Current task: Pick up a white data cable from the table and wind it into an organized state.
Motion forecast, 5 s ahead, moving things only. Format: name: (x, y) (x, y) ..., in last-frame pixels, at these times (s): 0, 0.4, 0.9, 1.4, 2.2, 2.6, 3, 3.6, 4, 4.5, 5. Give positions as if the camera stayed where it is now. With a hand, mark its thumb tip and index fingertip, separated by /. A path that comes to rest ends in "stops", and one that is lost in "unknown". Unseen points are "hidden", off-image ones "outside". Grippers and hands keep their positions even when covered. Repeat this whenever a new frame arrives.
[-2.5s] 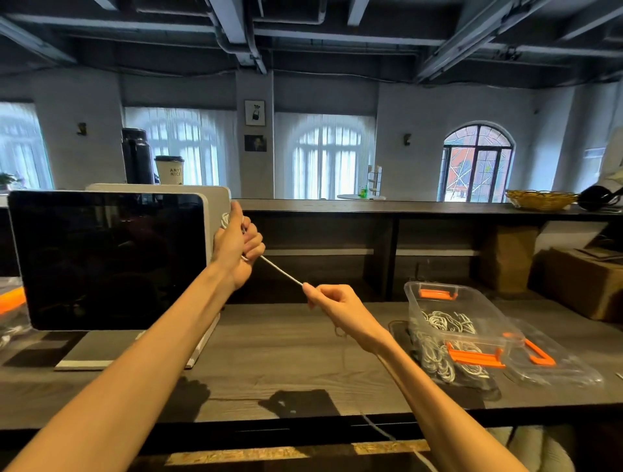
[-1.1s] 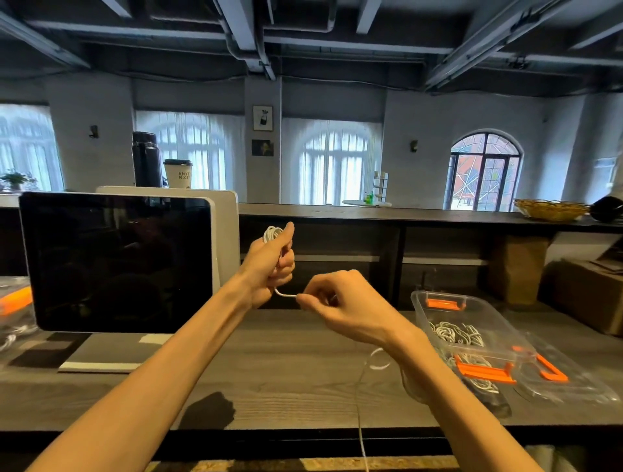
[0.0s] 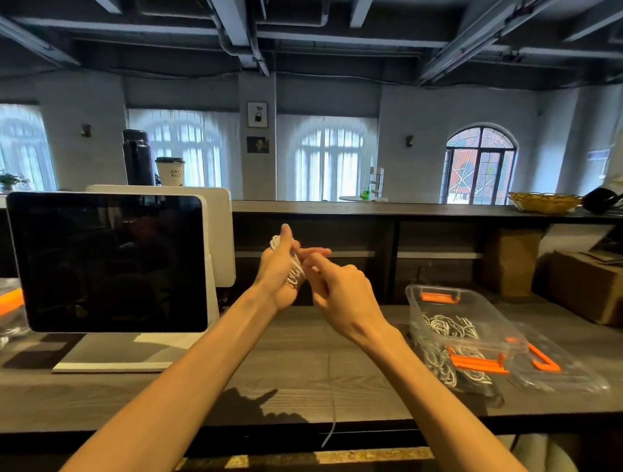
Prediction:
white data cable: (290, 263) (245, 240) (299, 272) (309, 265) (270, 257) (306, 285) (325, 295) (303, 269) (310, 303) (320, 288) (298, 262)
left hand: (289, 228)/(303, 241) (255, 218)/(266, 240) (306, 231)/(310, 284) (328, 261)/(307, 288) (289, 244)/(289, 267) (306, 230)/(311, 299) (333, 334)/(343, 288) (316, 263)/(316, 286) (309, 241)/(331, 289) (340, 314)/(344, 277) (318, 251)/(313, 285)
right hand: (307, 278)/(302, 262) (313, 287)/(303, 297) (306, 261)/(310, 260) (325, 247)/(325, 253) (286, 310)/(288, 316) (296, 274)/(299, 272) (310, 268)/(312, 276) (309, 297)/(299, 293) (308, 284)/(305, 284) (314, 267)/(315, 287) (309, 286)/(314, 297)

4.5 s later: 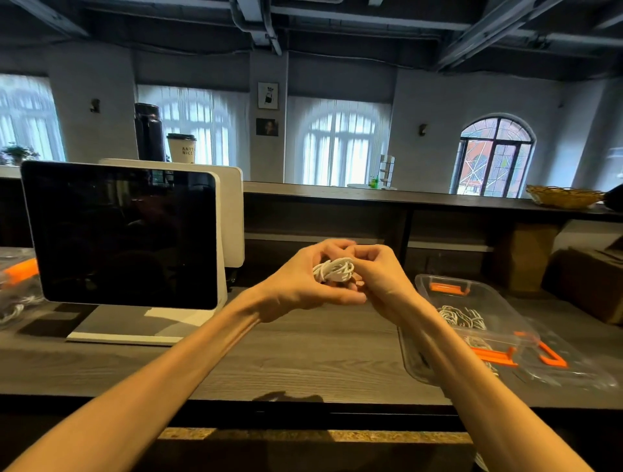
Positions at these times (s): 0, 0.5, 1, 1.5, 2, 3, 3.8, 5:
white data cable: (334, 271) (313, 244) (315, 242) (312, 244) (309, 241) (310, 256) (312, 260) (312, 251)
left hand: (354, 298)/(358, 262) (333, 234)/(327, 268) (326, 221)/(336, 256) (308, 214)/(332, 256) (313, 222)/(331, 242) (320, 230)/(341, 233) (318, 238)/(338, 248) (305, 231)/(331, 231)
right hand: (329, 249)/(330, 270) (323, 268)/(328, 279) (335, 253)/(328, 249) (324, 248)/(324, 242) (325, 241)/(343, 237) (324, 243)/(336, 230) (326, 252)/(322, 232) (336, 232)/(326, 243)

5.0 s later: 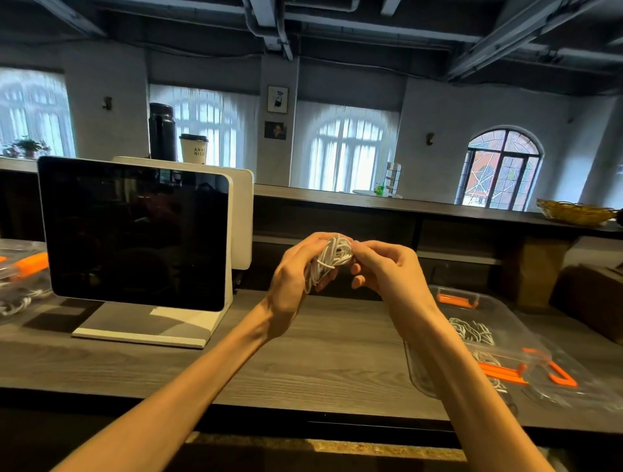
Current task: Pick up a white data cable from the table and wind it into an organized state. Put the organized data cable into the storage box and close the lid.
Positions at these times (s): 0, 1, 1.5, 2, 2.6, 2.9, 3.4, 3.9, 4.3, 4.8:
white data cable: (328, 260) (323, 267) (353, 271) (466, 271) (481, 320) (489, 332) hidden hidden hidden hidden
clear storage box with orange latches: (476, 344) (476, 344) (476, 344) (476, 344) (476, 344) (476, 344) (486, 347) (455, 346) (428, 351) (410, 348)
clear lid with orange handle: (564, 375) (564, 375) (564, 375) (564, 375) (564, 375) (564, 375) (573, 375) (556, 357) (486, 285) (440, 305)
left hand: (319, 238)/(345, 239) (330, 242)/(348, 235) (367, 273)/(377, 256) (464, 304)/(461, 253) (454, 303)/(467, 293) (467, 305)/(482, 302) (513, 361)/(518, 347) (491, 362)/(489, 347) (464, 342)/(455, 342) (380, 281)/(377, 269)
right hand: (351, 241)/(340, 252) (340, 254)/(338, 252) (366, 254)/(367, 261) (458, 264)/(456, 272) (467, 319)/(481, 316) (483, 303)/(494, 314) (530, 401)/(538, 392) (535, 372)/(533, 358) (490, 313)/(492, 299) (428, 339)/(426, 322)

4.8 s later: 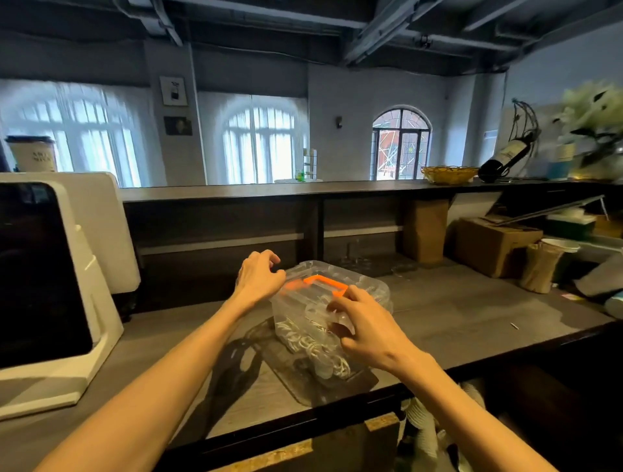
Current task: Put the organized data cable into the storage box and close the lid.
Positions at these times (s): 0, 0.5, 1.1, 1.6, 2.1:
clear storage box with orange latches: (321, 333) (327, 344) (297, 347) (285, 352) (277, 352)
clear lid with orange handle: (331, 287) (330, 294) (297, 304) (281, 309) (272, 310)
left hand: (281, 273)/(277, 262) (303, 278)/(296, 267) (244, 300)/(237, 313) (231, 310)/(226, 323) (217, 304)/(218, 325)
right hand: (328, 323)/(326, 306) (317, 308)/(326, 316) (320, 301)/(353, 275) (310, 299)/(342, 307) (317, 297)/(328, 308)

